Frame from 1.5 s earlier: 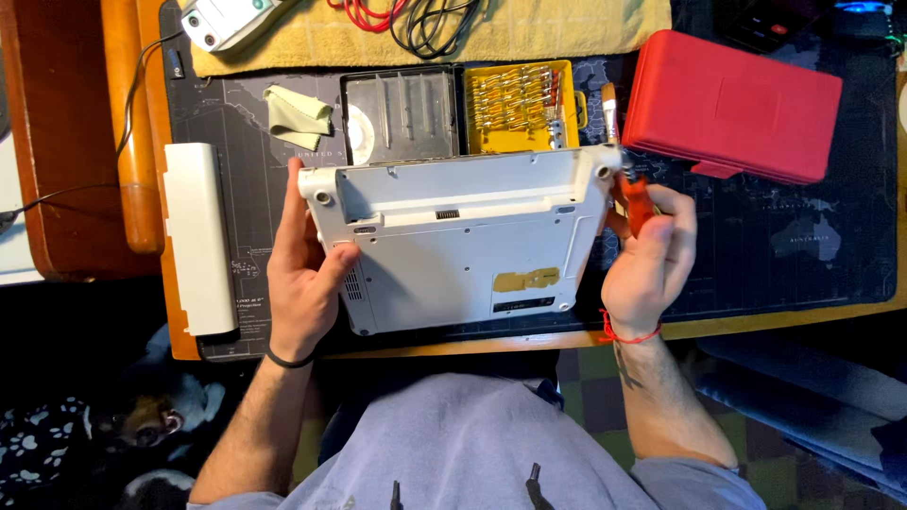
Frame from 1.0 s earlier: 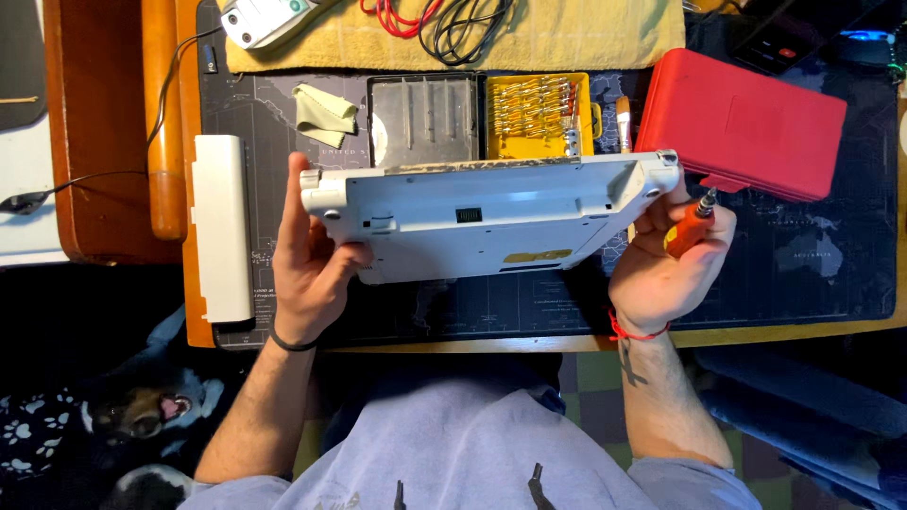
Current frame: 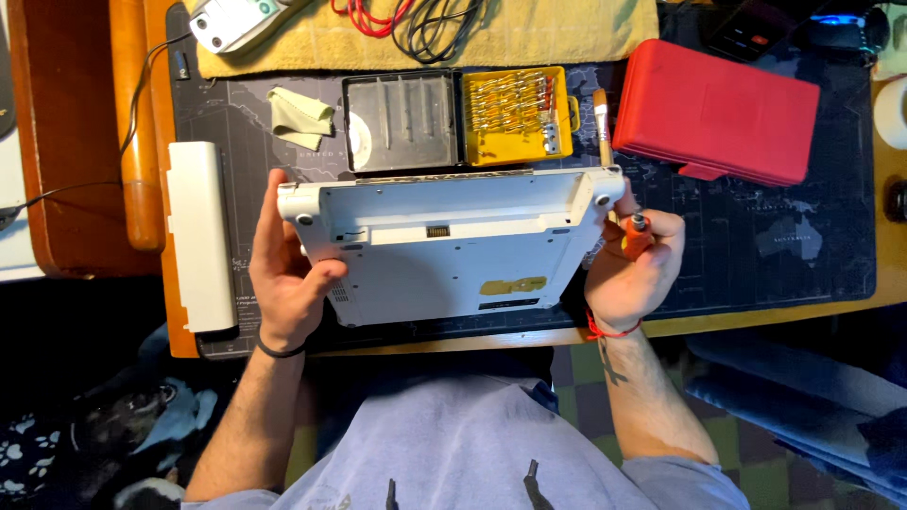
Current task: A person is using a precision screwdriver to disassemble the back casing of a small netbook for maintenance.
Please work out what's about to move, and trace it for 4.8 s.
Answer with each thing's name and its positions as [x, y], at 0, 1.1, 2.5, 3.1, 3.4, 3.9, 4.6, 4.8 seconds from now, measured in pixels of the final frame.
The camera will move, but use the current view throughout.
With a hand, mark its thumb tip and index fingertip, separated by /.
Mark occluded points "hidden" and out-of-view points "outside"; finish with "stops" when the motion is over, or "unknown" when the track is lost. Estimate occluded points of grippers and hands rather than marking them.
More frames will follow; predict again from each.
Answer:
white netbook: [448, 249] [433, 262] stops
red and yellow precision screwdriver: [635, 238] [549, 195] [520, 147] [526, 149] [527, 157] [522, 157] [531, 156] [531, 153]
left hand: [343, 268]/[268, 178] [352, 212]/[314, 170] [340, 210]/[324, 171] [341, 212]/[327, 173] [345, 211]/[323, 168] [346, 211]/[324, 170] stops
right hand: [665, 248]/[628, 234] [569, 197]/[548, 197] [517, 160]/[515, 125] [520, 159]/[522, 127] [510, 182]/[517, 141] [509, 156]/[496, 145] [516, 177]/[515, 136] [522, 159]/[522, 129]

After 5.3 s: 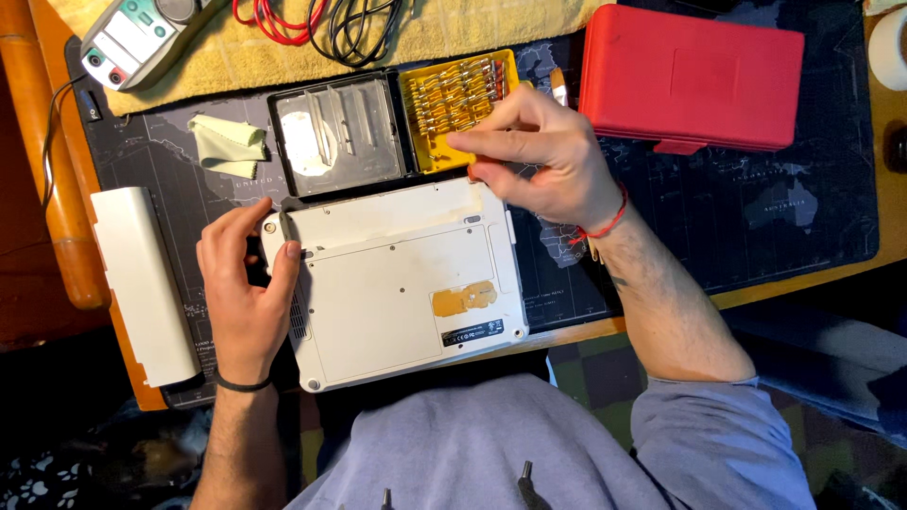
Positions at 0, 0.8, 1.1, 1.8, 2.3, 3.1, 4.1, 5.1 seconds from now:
left hand: [290, 243]/[270, 204] [359, 262]/[361, 227] [379, 283]/[399, 268] [377, 283]/[393, 261] [290, 224]/[294, 203] [272, 228]/[279, 209] stops
right hand: [474, 160]/[460, 138] [467, 183]/[460, 143] [481, 154]/[452, 147] [461, 180]/[458, 148] [464, 186]/[457, 154] [492, 162]/[456, 151] [461, 170]/[454, 157] [472, 169]/[468, 159]

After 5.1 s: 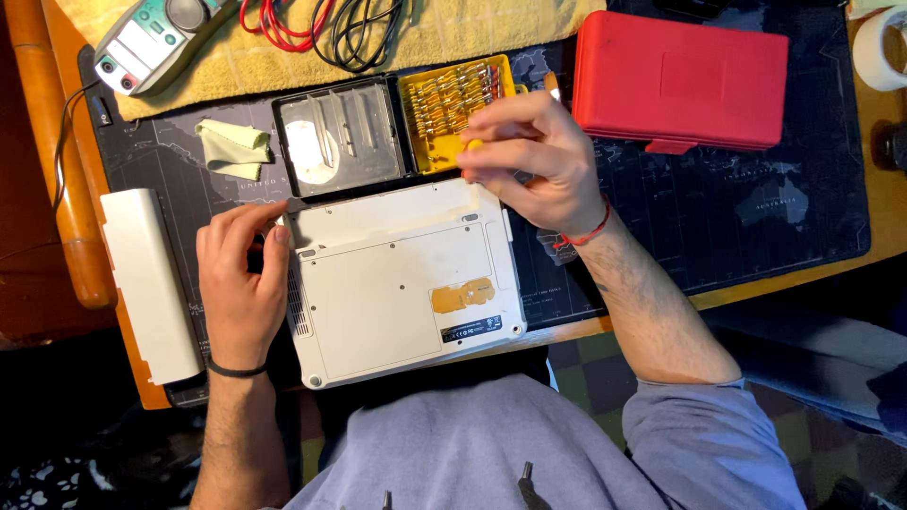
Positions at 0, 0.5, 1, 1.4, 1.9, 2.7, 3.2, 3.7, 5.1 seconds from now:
white netbook: [397, 282] [397, 282] [398, 283] [398, 281] [397, 282] [397, 281] [396, 282] [396, 281] [425, 277]
red and yellow precision screwdriver: [473, 153] [474, 154] [472, 165] [470, 161] [474, 165] [474, 155] [479, 156] [481, 151] [398, 85]
left hand: [280, 227]/[285, 210] [280, 227]/[286, 210] [279, 226]/[282, 203] [281, 224]/[282, 201] [281, 224]/[281, 203] [280, 227]/[287, 210] [280, 227]/[285, 210] [279, 227]/[286, 209] [303, 232]/[301, 201]
right hand: [468, 168]/[464, 158] [469, 160]/[470, 142] [470, 164]/[455, 157] [471, 167]/[458, 162] [473, 165]/[475, 162] [464, 169]/[476, 153] [470, 161]/[475, 132] [473, 160]/[478, 124] [400, 68]/[413, 51]

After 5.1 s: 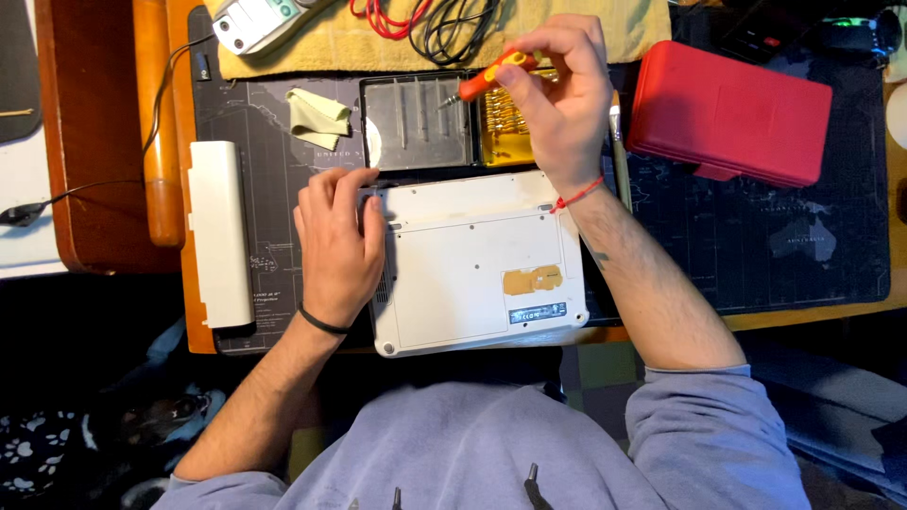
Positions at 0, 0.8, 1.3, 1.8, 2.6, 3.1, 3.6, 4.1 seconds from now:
red and yellow precision screwdriver: [496, 75] [501, 80] [474, 144] [536, 129] [434, 154] [437, 156] stops
right hand: [501, 60]/[516, 47] [505, 64]/[526, 38] [469, 149]/[479, 115] [527, 122]/[545, 94] [421, 166]/[427, 135] [423, 169]/[430, 140] [425, 180]/[430, 152] [428, 172]/[433, 140]

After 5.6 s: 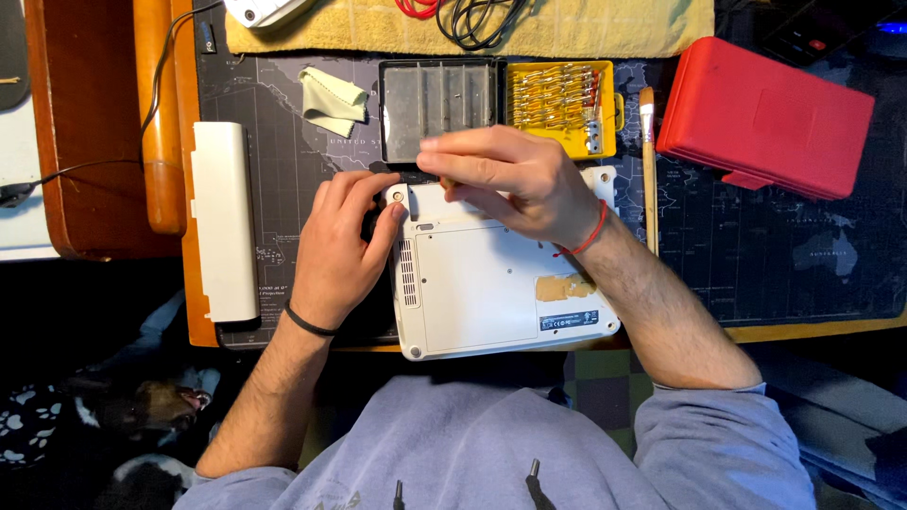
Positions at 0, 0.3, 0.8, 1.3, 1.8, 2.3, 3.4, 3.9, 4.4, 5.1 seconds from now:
white netbook: [506, 264] [505, 264] [505, 263] [505, 263] [504, 263] [503, 263] [503, 263] [502, 266] [501, 265] [488, 258]
red and yellow precision screwdriver: [449, 181] [449, 184] [458, 176] [454, 181] [455, 180] [454, 185] [457, 172] [523, 153] [542, 174] [527, 171]
left hand: [399, 203]/[396, 176] [400, 204]/[397, 175] [398, 202]/[397, 176] [399, 203]/[398, 175] [398, 203]/[397, 177] [399, 203]/[399, 177] [399, 202]/[394, 171] [415, 214]/[394, 168] [472, 391]/[476, 284] [457, 362]/[462, 265]
right hand: [443, 197]/[422, 165] [452, 178]/[415, 169] [439, 198]/[441, 169] [444, 190]/[431, 172] [434, 202]/[419, 157] [445, 181]/[420, 175] [483, 166]/[445, 167] [547, 171]/[556, 146] [567, 193]/[578, 181] [550, 190]/[563, 177]

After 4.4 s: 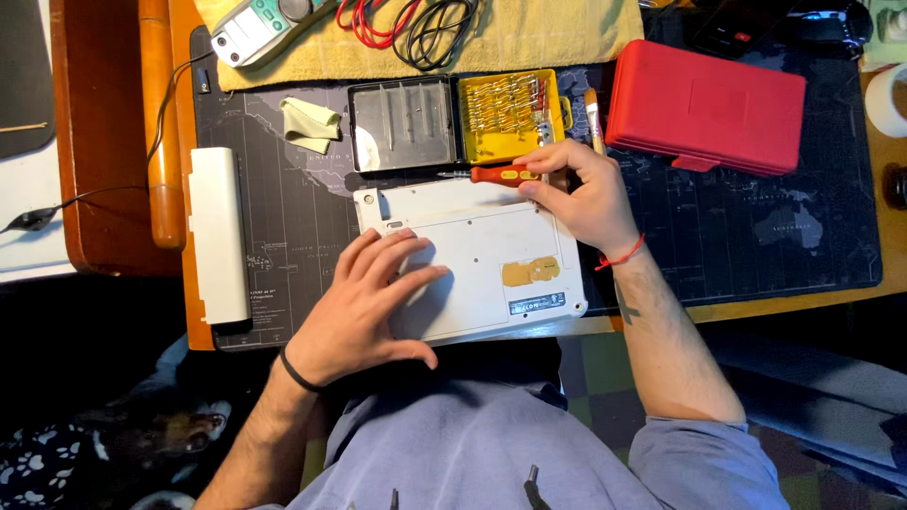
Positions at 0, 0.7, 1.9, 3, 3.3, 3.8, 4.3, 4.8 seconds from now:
red and yellow precision screwdriver: [500, 174] [487, 172] [489, 186] stops
left hand: [443, 372]/[441, 273] [432, 350]/[428, 257] [441, 191]/[444, 176] [373, 159]/[353, 129] [360, 160]/[345, 128] [367, 163]/[346, 129] stops
right hand: [520, 186]/[529, 174] [504, 184]/[515, 172] [507, 192]/[505, 172] [564, 109]/[562, 98] [534, 117]/[559, 110] [521, 70]/[516, 70] [515, 68]/[501, 81] [501, 75]/[492, 77]

